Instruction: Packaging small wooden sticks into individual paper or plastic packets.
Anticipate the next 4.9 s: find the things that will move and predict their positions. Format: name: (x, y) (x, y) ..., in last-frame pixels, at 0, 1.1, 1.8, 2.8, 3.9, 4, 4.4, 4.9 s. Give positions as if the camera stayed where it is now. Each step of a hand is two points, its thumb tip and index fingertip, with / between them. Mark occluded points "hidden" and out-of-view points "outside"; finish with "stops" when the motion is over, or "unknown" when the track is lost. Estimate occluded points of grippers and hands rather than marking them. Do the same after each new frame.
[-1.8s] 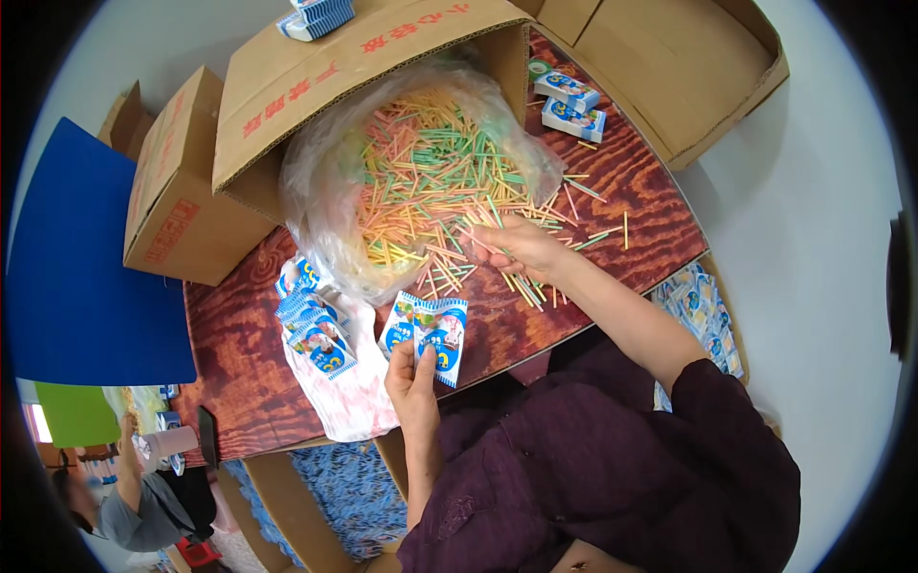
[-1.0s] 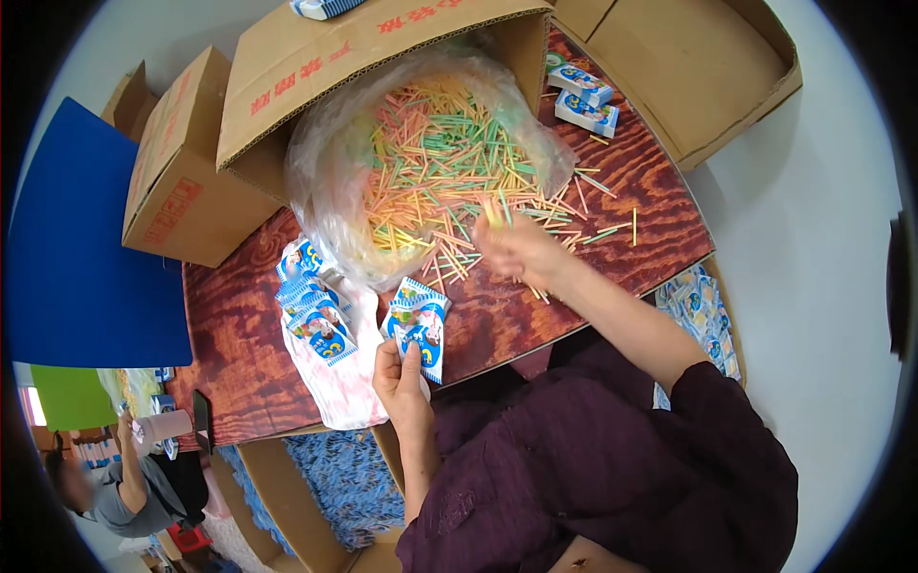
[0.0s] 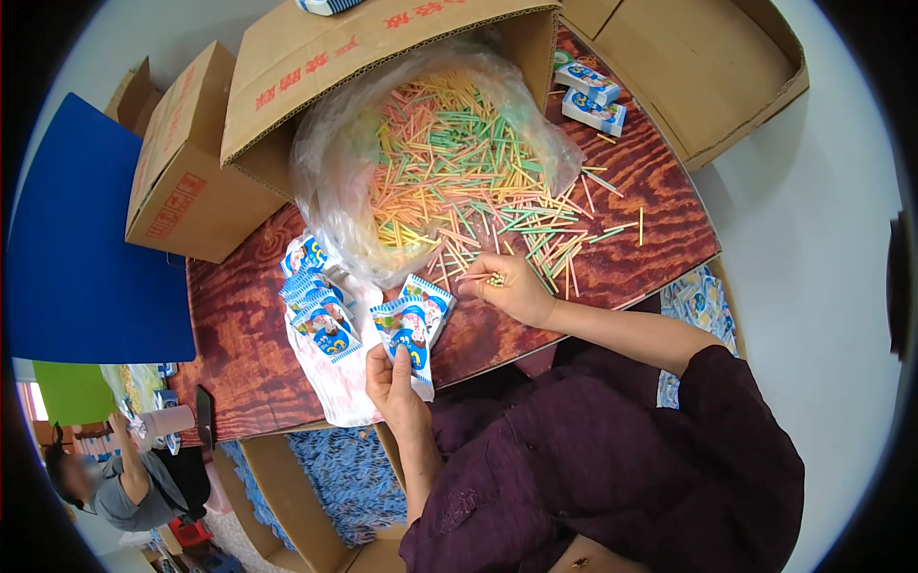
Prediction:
blue and white packet: (403, 340) (404, 316) (468, 340) (479, 329) (475, 349) (477, 345) (472, 346) (458, 350)
bunch of colored sticks: (492, 279) (496, 290) (509, 267) (475, 322) hidden hidden hidden hidden
single orange stick: hidden hidden hidden hidden (530, 249) (516, 310) (479, 344) hidden
left hand: (401, 348)/(398, 340) (397, 336)/(399, 328) (441, 351)/(443, 342) (460, 343)/(457, 324) (472, 360)/(478, 329) (475, 357)/(479, 328) stops
right hand: (467, 284)/(469, 283) (469, 298)/(470, 289) (494, 206)/(469, 232) (492, 337)/(466, 302) (535, 237)/(525, 227) (524, 289)/(511, 271) (505, 354)/(495, 350) (472, 352)/(469, 341)

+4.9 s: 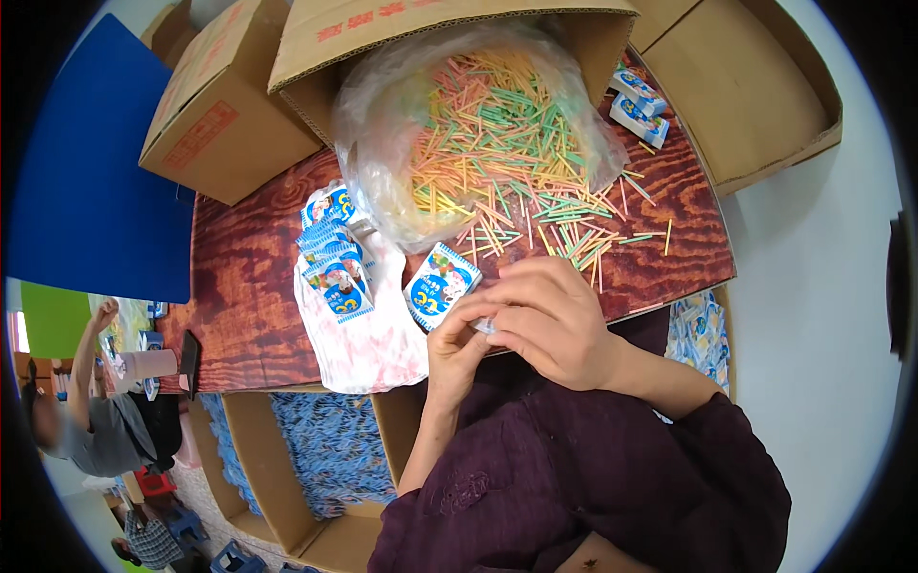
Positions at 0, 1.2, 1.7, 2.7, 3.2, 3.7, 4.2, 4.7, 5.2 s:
blue and white packet: (483, 325) (506, 334) (511, 343) (608, 277) (704, 290) (455, 307) (349, 291) stops
left hand: (495, 332)/(497, 311) (473, 333)/(493, 322) (477, 338)/(497, 327) (451, 337)/(458, 334) (453, 342)/(456, 337) (444, 337)/(443, 328) (438, 414)/(433, 400) (451, 301)/(440, 287) (437, 293)/(430, 300)
right hand: (503, 328)/(506, 315) (540, 327)/(555, 320) (550, 336)/(564, 331) (628, 287)/(628, 283) (722, 294)/(720, 297) (483, 300)/(482, 293) (353, 275)/(353, 263) (526, 268)/(524, 269) (508, 317)/(501, 317)

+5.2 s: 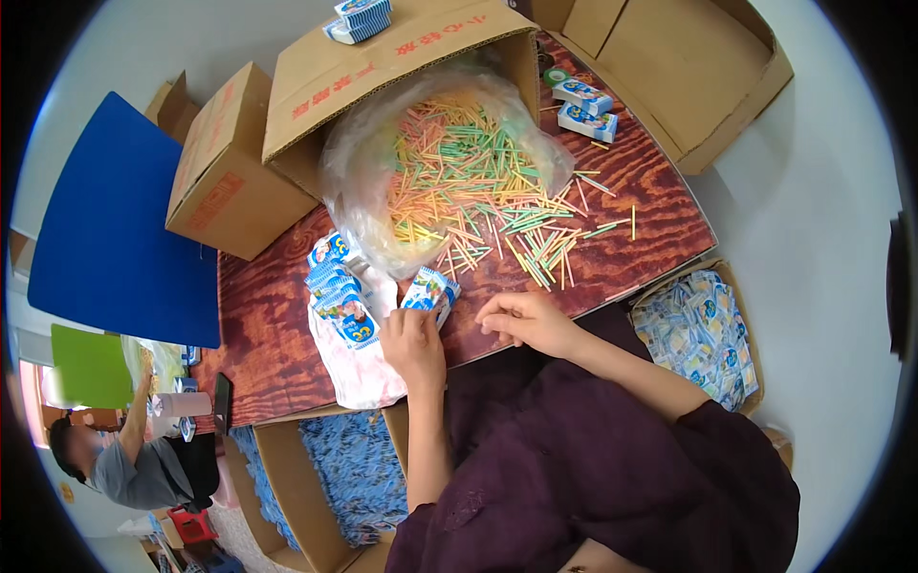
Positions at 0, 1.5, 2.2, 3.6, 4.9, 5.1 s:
blue and white packet: (427, 294) (431, 311) (431, 318) (437, 316) (415, 329) (412, 328)
bunch of yellow and orange sticks: hidden (460, 111) hidden (481, 187) (507, 297) (537, 259)
left hand: (427, 311)/(421, 318) (416, 324)/(420, 327) (420, 330)/(421, 329) (430, 329)/(432, 327) (407, 347)/(412, 345) (406, 342)/(408, 338)
right hand: (486, 321)/(481, 323) (455, 128)/(456, 129) (463, 100)/(461, 95) (453, 200)/(460, 208) (482, 302)/(486, 303) (510, 266)/(512, 268)

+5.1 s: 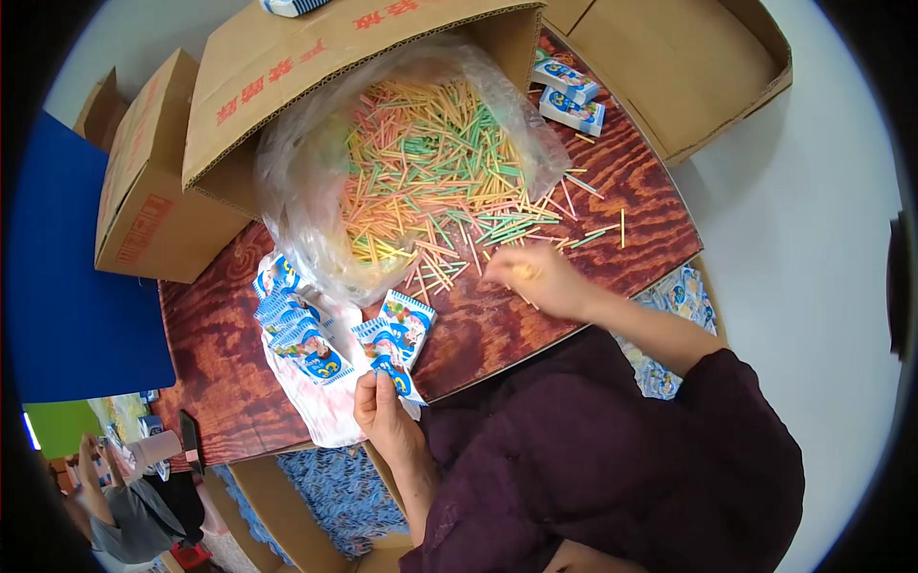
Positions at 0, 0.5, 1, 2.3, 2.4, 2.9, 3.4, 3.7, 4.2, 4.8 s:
blue and white packet: (386, 360) (387, 352) (376, 349) (460, 348) (458, 349) (454, 338) (458, 345) (456, 347) (432, 357) (424, 381)
bunch of yellow and orange sticks: (522, 272) (537, 241) (479, 293) (464, 293) (459, 303) (453, 326) (455, 335) (455, 335) hidden hidden
single green stick: hidden hidden hidden hidden hidden hidden hidden (464, 295) (408, 353) hidden
left hand: (381, 375)/(382, 369) (382, 372)/(382, 366) (372, 370)/(373, 365) (439, 363)/(438, 361) (440, 362)/(439, 359) (430, 357)/(429, 339) (428, 363)/(430, 342) (428, 365)/(429, 344) (423, 365)/(423, 343) (448, 384)/(439, 364)
right hand: (492, 282)/(493, 283) (517, 255)/(524, 250) (447, 306)/(452, 308) (452, 228)/(424, 269) (446, 241)/(419, 284) (455, 320)/(429, 303) (499, 224)/(498, 219) (467, 293)/(461, 254) (423, 358)/(423, 342) (443, 388)/(426, 385)

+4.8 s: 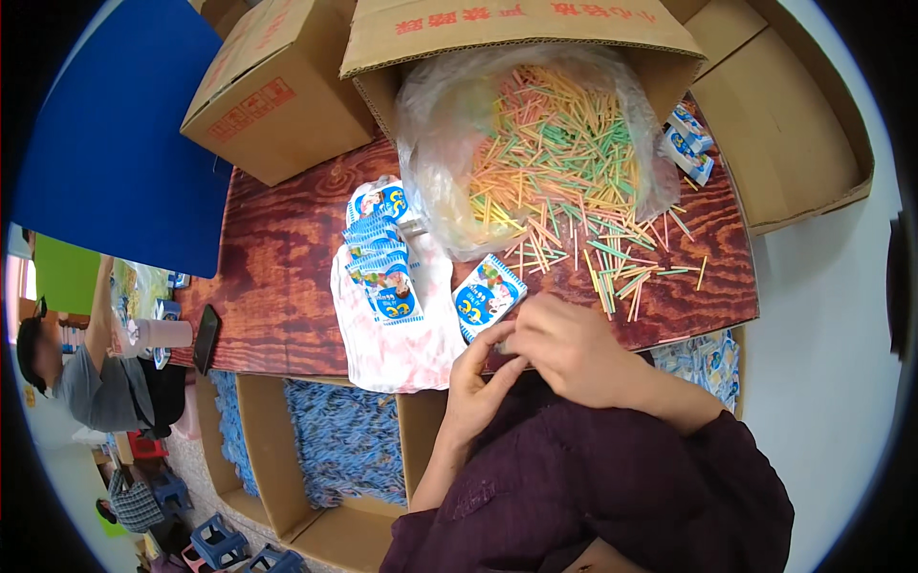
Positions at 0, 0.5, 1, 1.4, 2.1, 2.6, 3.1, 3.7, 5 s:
blue and white packet: (503, 348) (409, 306) (384, 281) (392, 297) stops
blue and white packet: (488, 295) (488, 295) (488, 295) (493, 288) (490, 293) (516, 321) (531, 325) (499, 329) (513, 226)
left hand: (518, 359)/(517, 338) (417, 325)/(403, 301) (413, 287)/(339, 264) (497, 314)/(486, 287) (473, 302)/(467, 308) (514, 337)/(499, 317) (519, 335)/(515, 335) (488, 336)/(488, 330) (514, 242)/(519, 239)
right hand: (524, 359)/(512, 350) (527, 334)/(524, 315) (527, 317)/(529, 304) (517, 292)/(528, 276) (535, 294)/(534, 287) (528, 311)/(532, 310) (537, 309)/(547, 304) (500, 200)/(507, 191) (538, 261)/(528, 260)

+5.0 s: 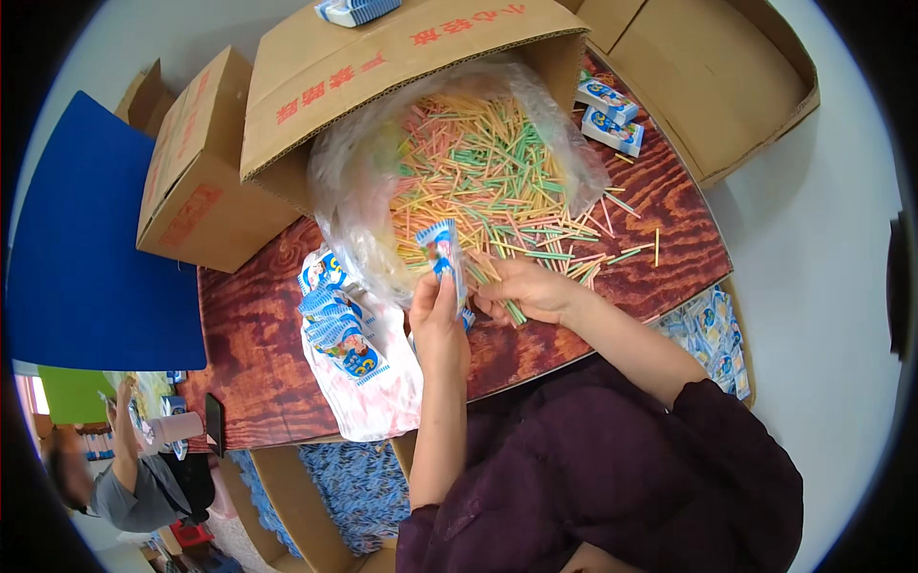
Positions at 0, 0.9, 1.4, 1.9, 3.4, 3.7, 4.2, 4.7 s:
blue and white packet: (445, 262) (432, 276) (409, 328) (451, 334) (433, 346) (453, 341) (511, 315) (521, 308)
bunch of colored sticks: (498, 291) (512, 313) (508, 314) (509, 283) (535, 329) (531, 290) (532, 323) hidden
left hand: (449, 277)/(454, 273) (436, 293)/(445, 279) (415, 343)/(423, 333) (452, 345)/(454, 338) (431, 358)/(425, 352) (456, 356)/(452, 349) (504, 330)/(504, 320) (508, 321)/(508, 319)
right hand: (478, 288)/(470, 288) (491, 304)/(496, 315) (491, 321)/(490, 308) (492, 294)/(488, 297) (511, 341)/(512, 326) (504, 308)/(500, 303) (511, 332)/(502, 313) (517, 321)/(498, 293)

